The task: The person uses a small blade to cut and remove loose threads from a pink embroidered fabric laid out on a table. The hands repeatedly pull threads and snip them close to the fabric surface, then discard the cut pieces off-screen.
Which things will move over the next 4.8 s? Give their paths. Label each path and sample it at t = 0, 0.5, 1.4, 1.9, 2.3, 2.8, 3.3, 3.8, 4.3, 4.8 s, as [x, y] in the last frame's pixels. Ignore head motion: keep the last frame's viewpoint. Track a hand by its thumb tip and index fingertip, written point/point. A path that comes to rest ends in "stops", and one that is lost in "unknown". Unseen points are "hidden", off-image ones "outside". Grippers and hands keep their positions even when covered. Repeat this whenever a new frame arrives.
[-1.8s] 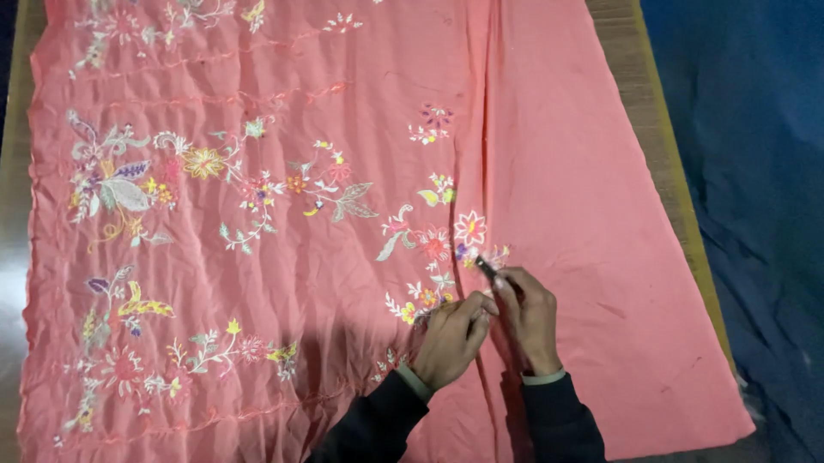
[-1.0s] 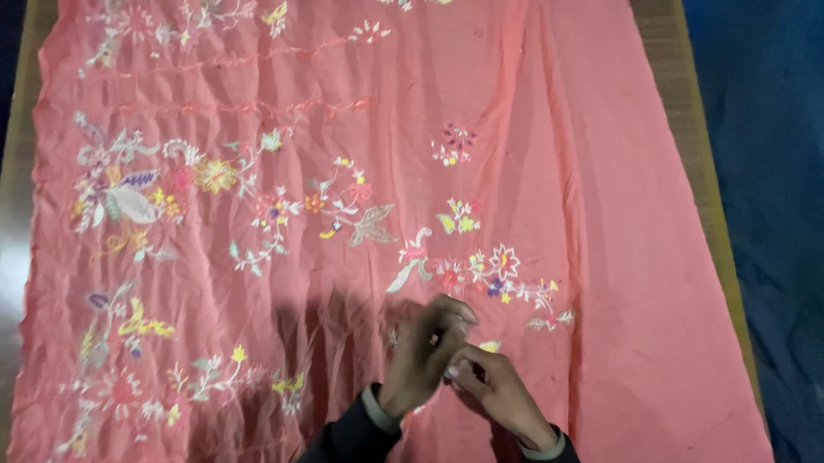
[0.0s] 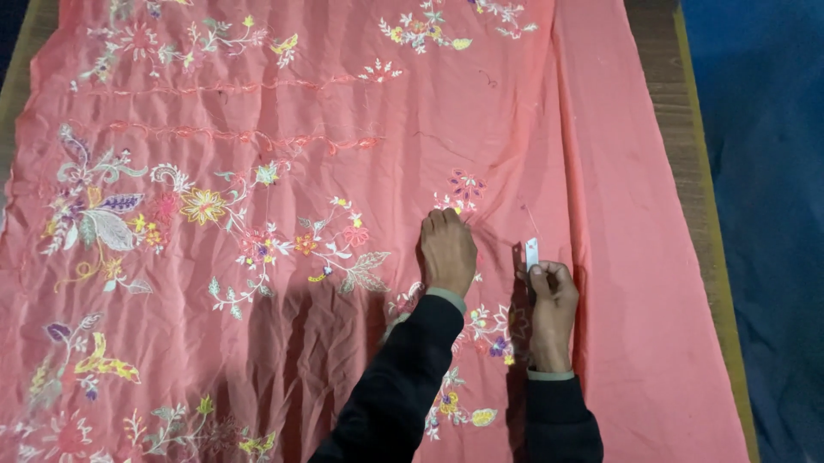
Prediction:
small metal blade: [532, 257] [533, 260] [544, 267] [545, 270] [541, 265] [467, 219] [471, 267] [401, 317] [371, 218] [309, 191]
pink embroidered fabric: [380, 199] [380, 199] [380, 199] [380, 199] [380, 199] [380, 199] [380, 199] [380, 199] [361, 173] [362, 161]
left hand: [467, 232]/[457, 226] [459, 233]/[463, 231] [480, 238]/[460, 228] [460, 232]/[459, 235] [463, 234]/[464, 226] [465, 234]/[471, 229] [462, 258]/[469, 255] [332, 234]/[328, 230] [329, 231]/[325, 231] [326, 230]/[326, 229]
right hand: [536, 269]/[536, 266] [537, 272]/[535, 268] [550, 280]/[548, 280] [549, 284]/[546, 283] [546, 278]/[547, 283] [477, 226]/[476, 220] [464, 281]/[467, 275] [408, 332]/[407, 325] [376, 234]/[375, 229] [320, 195]/[315, 188]

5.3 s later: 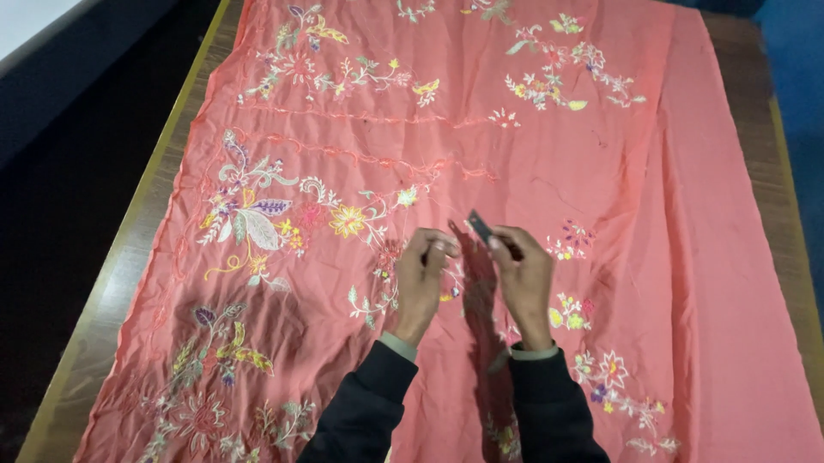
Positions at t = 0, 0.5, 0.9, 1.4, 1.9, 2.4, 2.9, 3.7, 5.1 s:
small metal blade: [482, 229] [447, 284] [455, 264] [397, 257] [488, 303] [501, 300] [517, 280] [487, 234] [482, 208]
left hand: [440, 243]/[455, 241] [379, 281]/[391, 277] [343, 280]/[345, 262] [356, 275]/[374, 278] [259, 276]/[261, 263] [258, 285]/[265, 275] [357, 249]/[373, 233] [448, 230]/[452, 217] [456, 169]/[459, 165]
right hand: [493, 241]/[491, 229] [461, 291]/[457, 281] [468, 278]/[466, 276] [407, 261]/[405, 254] [498, 315]/[498, 311] [510, 311]/[509, 309] [520, 290]/[518, 293] [492, 246]/[490, 246] [489, 220]/[488, 218]

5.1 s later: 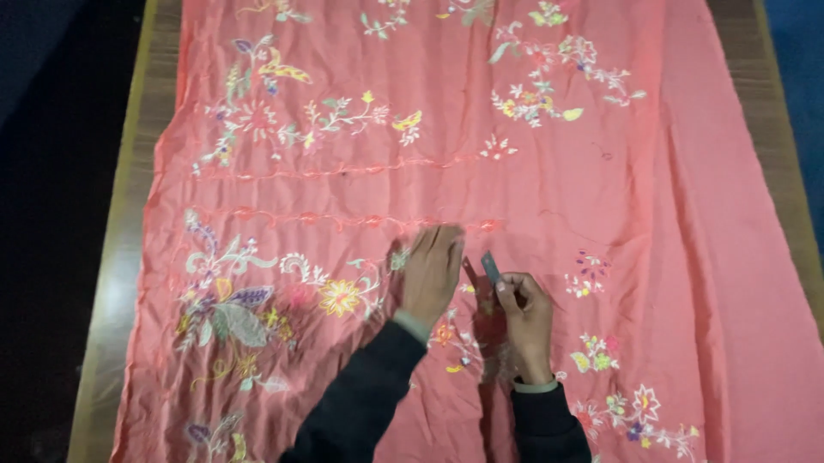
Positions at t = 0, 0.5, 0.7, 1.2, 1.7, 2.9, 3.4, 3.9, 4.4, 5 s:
small metal blade: [492, 270] [517, 275] [515, 278] [514, 278] [525, 268] [533, 186] [496, 167] [478, 233] [462, 232] [439, 284]
left hand: [459, 240]/[461, 234] [469, 226]/[468, 228] [505, 221]/[500, 205] [507, 223]/[505, 207] [456, 178]/[454, 184] [428, 174]/[431, 175] [431, 229]/[434, 228] [427, 238]/[425, 221] [339, 233]/[345, 235] [320, 387]/[332, 393]
right hand: [502, 285]/[499, 280] [520, 288]/[518, 289] [518, 292]/[516, 291] [517, 293]/[515, 292] [526, 284]/[522, 283] [537, 200]/[534, 199] [510, 180]/[507, 169] [478, 250]/[480, 241] [466, 252]/[466, 242] [443, 302]/[442, 297]

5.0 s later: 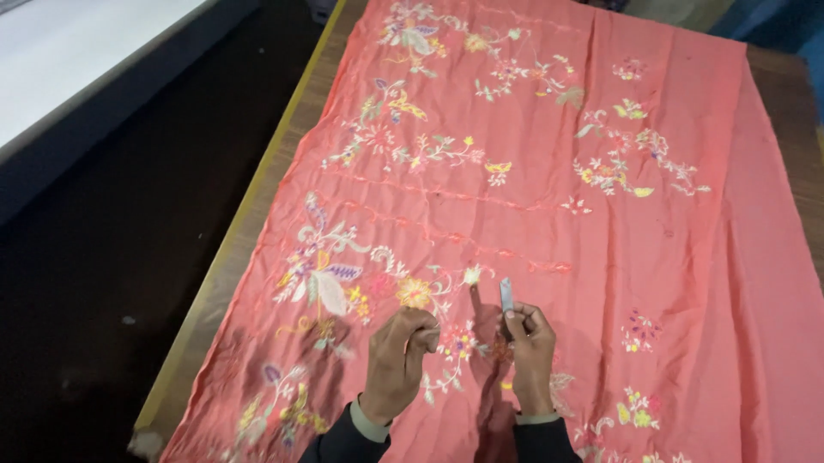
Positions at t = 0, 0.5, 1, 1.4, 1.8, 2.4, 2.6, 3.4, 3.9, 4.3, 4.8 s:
small metal blade: [507, 297] [475, 333] [419, 331] [388, 288] [369, 226] [346, 224] [332, 220] [306, 236] [307, 254] [308, 254] [390, 274]
left hand: [429, 327]/[434, 336] [229, 292]/[241, 298] [336, 251]/[338, 244] [334, 249]/[334, 236] [341, 248]/[337, 247] [331, 248]/[331, 247] [329, 243]/[331, 240] [293, 247]/[291, 239] [293, 250]/[290, 245] [292, 253]/[291, 248] [346, 278]/[346, 277]
right hand: [509, 313]/[507, 309] [474, 350]/[477, 345] [419, 349]/[418, 347] [390, 303]/[390, 303] [372, 233]/[371, 235] [348, 230]/[354, 230] [336, 227]/[339, 224] [312, 243]/[311, 238] [317, 258]/[318, 255] [316, 260]/[314, 254] [397, 284]/[395, 278]

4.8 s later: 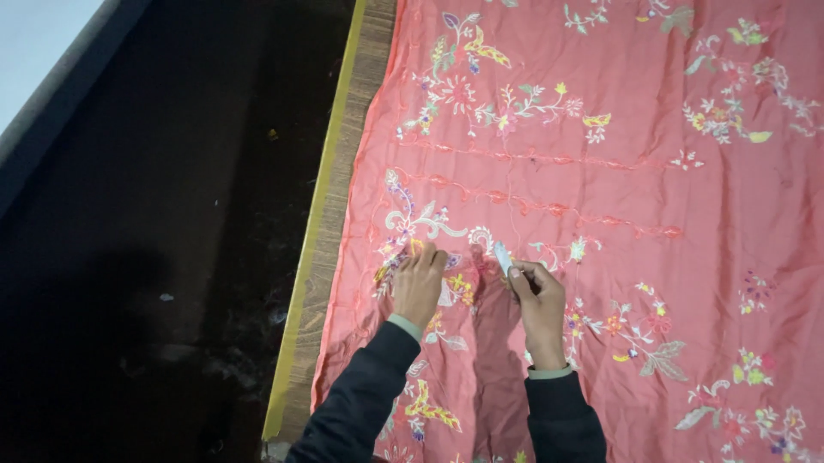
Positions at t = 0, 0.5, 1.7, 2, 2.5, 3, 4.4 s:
small metal blade: [503, 261] [475, 257] [589, 336] [614, 325] [593, 302] [642, 332] [599, 255]
left hand: [442, 263]/[442, 263] [453, 265]/[453, 265] [499, 205]/[493, 202] [491, 211]/[495, 215] [483, 232]/[486, 234] [423, 302]/[420, 303] [592, 284]/[596, 285]
right hand: [514, 272]/[510, 265] [483, 268]/[482, 261] [596, 347]/[593, 344] [621, 335]/[618, 331] [599, 316]/[595, 310] [648, 342]/[644, 344] [611, 259]/[605, 255]

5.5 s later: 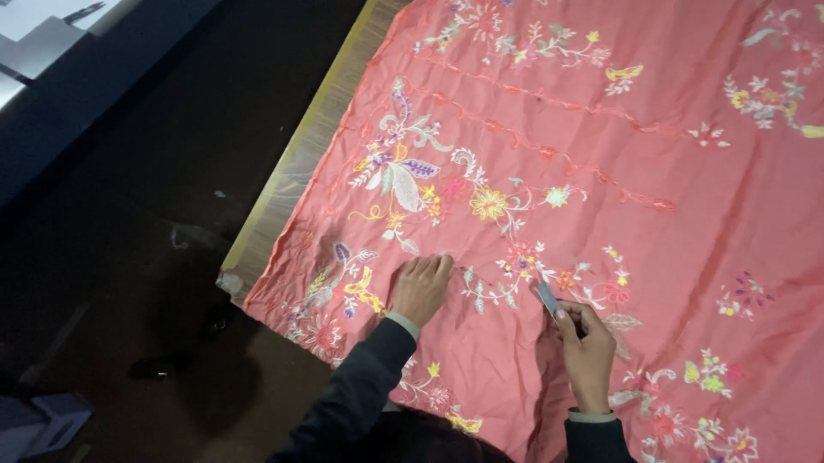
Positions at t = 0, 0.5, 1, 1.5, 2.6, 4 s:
small metal blade: [548, 301] [583, 301] [578, 300] [576, 288] [528, 228] [434, 93]
bunch of loose threads: hidden [289, 174] [218, 76] [244, 99] hidden hidden
left hand: [444, 268]/[445, 267] [279, 160]/[282, 168] [222, 104]/[240, 66] [242, 129]/[240, 64] [391, 103]/[389, 111] [390, 94]/[388, 93]
right hand: [562, 313]/[556, 309] [587, 315]/[586, 314] [577, 318]/[577, 314] [572, 302]/[575, 298] [532, 240]/[526, 241] [438, 102]/[436, 104]

